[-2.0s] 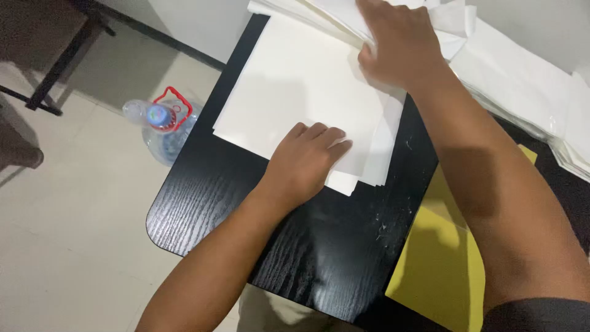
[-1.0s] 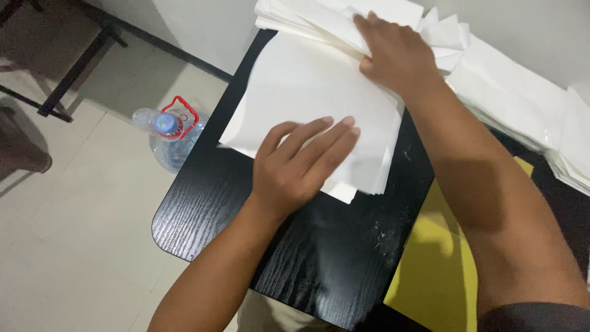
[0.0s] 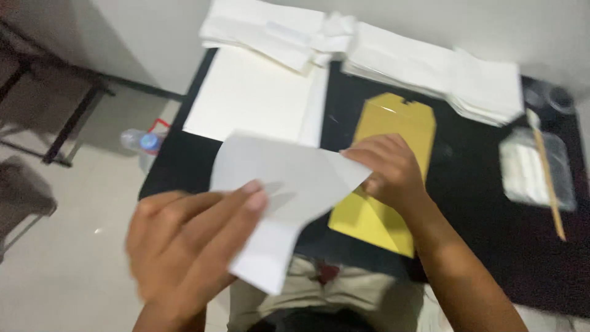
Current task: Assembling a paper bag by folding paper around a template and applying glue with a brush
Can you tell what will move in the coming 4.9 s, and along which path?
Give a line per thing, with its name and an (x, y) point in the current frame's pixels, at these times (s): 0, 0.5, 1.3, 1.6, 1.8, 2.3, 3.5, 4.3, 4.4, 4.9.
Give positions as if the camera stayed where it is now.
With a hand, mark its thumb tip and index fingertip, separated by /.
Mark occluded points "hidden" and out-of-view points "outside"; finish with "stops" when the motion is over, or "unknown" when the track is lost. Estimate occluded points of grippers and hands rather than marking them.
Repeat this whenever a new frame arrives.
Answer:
white paper sheet: (277, 194) (442, 327) (432, 149) (418, 152) (419, 157) (422, 150) (427, 136) stops
yellow cardboard template: (387, 175) (387, 175) (387, 175) (387, 175) (380, 223) (340, 129) (414, 182) (410, 192) stops
left hand: (255, 230)/(256, 196) (279, 203)/(290, 194) (370, 84)/(381, 100) (372, 92)/(381, 94) (370, 91)/(376, 92) (325, 51)/(327, 43) (417, 109)/(423, 111) (406, 123)/(406, 120) (401, 126)/(405, 119) (399, 129)/(403, 120)
right hand: (364, 186)/(346, 156) (534, 255)/(537, 259) (437, 154)/(441, 142) (440, 152)/(441, 139) (438, 152)/(440, 136) (438, 150)/(442, 131) (450, 144)/(451, 119) (449, 149)/(450, 127) (455, 147)/(451, 126) (455, 145)/(450, 127)

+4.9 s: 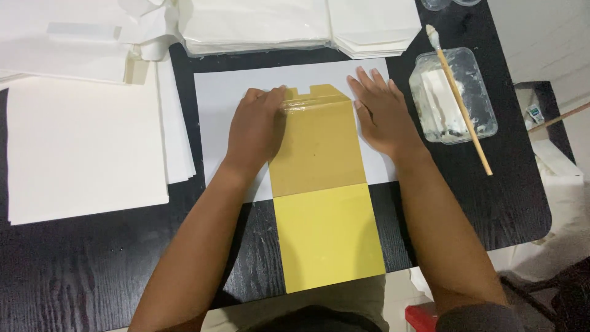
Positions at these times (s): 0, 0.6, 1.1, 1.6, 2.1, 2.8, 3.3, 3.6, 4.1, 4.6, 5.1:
white paper sheet: (298, 128) (298, 128) (298, 128) (298, 128) (298, 128) (298, 128) (293, 128) (293, 130) (291, 131) (276, 133) (276, 130)
left hand: (283, 111)/(285, 97) (281, 116)/(289, 95) (282, 110)/(289, 96) (286, 107)/(287, 99) (299, 118)/(294, 83) (321, 139)/(309, 103) (322, 139)/(310, 100) (322, 138)/(309, 102) (322, 139)/(308, 102) (319, 138)/(313, 91) (325, 144)/(322, 115)
right hand: (358, 102)/(347, 78) (359, 102)/(348, 78) (359, 101)/(349, 76) (358, 101)/(349, 77) (357, 101)/(349, 77) (356, 101)/(368, 73) (362, 105)/(414, 56) (374, 130)/(394, 101) (391, 125)/(393, 132) (318, 148)/(332, 155) (315, 204)/(336, 155)

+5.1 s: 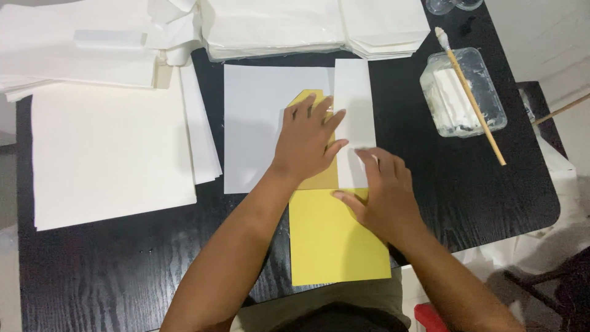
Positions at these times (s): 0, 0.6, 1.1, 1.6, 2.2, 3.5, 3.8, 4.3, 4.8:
white paper sheet: (302, 128) (316, 131) (310, 133) (316, 133) (323, 136) (316, 134) stops
left hand: (346, 141)/(342, 114) (358, 138)/(340, 87) (367, 86)/(353, 84) (384, 96)/(375, 100) (371, 123)/(367, 103) (370, 159)/(376, 126) (375, 173)/(379, 151) (387, 93)/(369, 59) (362, 193)/(364, 160)
right hand: (338, 200)/(358, 152) (371, 198)/(386, 167) (376, 200)/(390, 169) (377, 199)/(394, 166) (378, 200)/(387, 173) (375, 199)/(392, 172) (377, 199)/(383, 175) (382, 199)/(381, 179) (377, 199)/(380, 178)

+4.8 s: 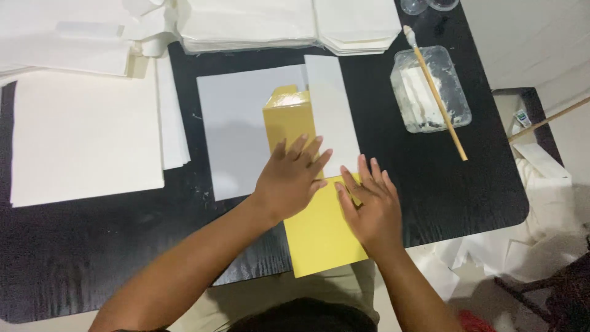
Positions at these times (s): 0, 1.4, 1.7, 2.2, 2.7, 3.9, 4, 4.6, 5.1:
white paper sheet: (281, 127) (289, 125) (293, 123) (294, 123) (313, 122) (320, 122) (321, 122) (331, 119) (337, 120)
left hand: (325, 185)/(330, 154) (259, 133)/(220, 96) (255, 132)/(233, 96) (239, 127)/(231, 136) (290, 96)/(290, 125) (327, 148)/(319, 111) (328, 148)/(319, 109) (325, 151)/(318, 112) (325, 150)/(312, 119)
right hand: (338, 190)/(341, 170) (317, 106)/(326, 79) (318, 105)/(327, 80) (317, 105)/(327, 80) (319, 106)/(328, 78) (330, 98)/(332, 71) (328, 98)/(332, 72) (273, 119)/(274, 93) (260, 88)/(266, 59)

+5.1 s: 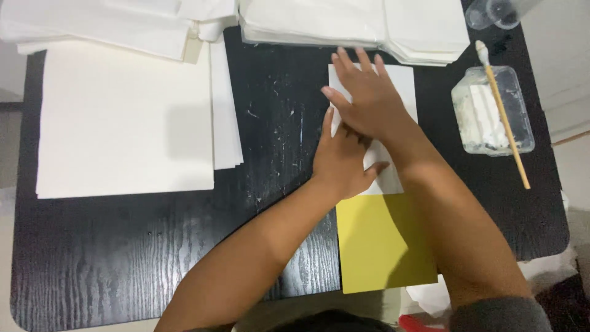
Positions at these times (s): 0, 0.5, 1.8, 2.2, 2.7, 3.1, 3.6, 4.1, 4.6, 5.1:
white paper sheet: (376, 127) (371, 128) (371, 128) (371, 128) (371, 128) (371, 128) (371, 128) (382, 132) (366, 136) (366, 136)
left hand: (387, 163)/(370, 128) (389, 166)/(379, 120) (389, 122)/(367, 82) (385, 176)/(362, 136) (379, 141)/(357, 103) (396, 218)/(366, 195) (415, 200)/(391, 134) (388, 174)/(426, 154) (399, 196)/(398, 162) (411, 196)/(410, 172)
right hand: (327, 91)/(333, 59) (394, 225)/(413, 185) (407, 222)/(410, 197) (406, 217)/(413, 190) (406, 217)/(412, 191) (407, 216)/(422, 184) (406, 216)/(419, 184) (406, 217)/(421, 184) (406, 217)/(421, 184) (450, 213)/(450, 189)

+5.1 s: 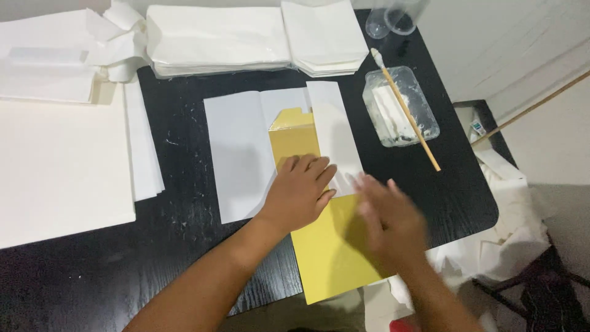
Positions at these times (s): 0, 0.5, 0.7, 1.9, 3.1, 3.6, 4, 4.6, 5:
wooden glue brush: (406, 110) (404, 108) (439, 89) (479, 77) (380, 99) (291, 123) (289, 131) stops
left hand: (334, 194)/(332, 172) (334, 190)/(330, 168) (335, 190)/(331, 168) (334, 190)/(333, 165) (337, 190)/(334, 162) (328, 196)/(337, 169) (315, 196)/(332, 171) (282, 206)/(337, 193) (303, 200)/(331, 178)
right hand: (360, 204)/(356, 181) (418, 108)/(393, 102) (418, 78)/(412, 83) (440, 77)/(454, 75) (357, 101)/(375, 87) (232, 170)/(243, 150) (233, 177)/(242, 157) (233, 180)/(237, 163) (238, 182)/(238, 164)

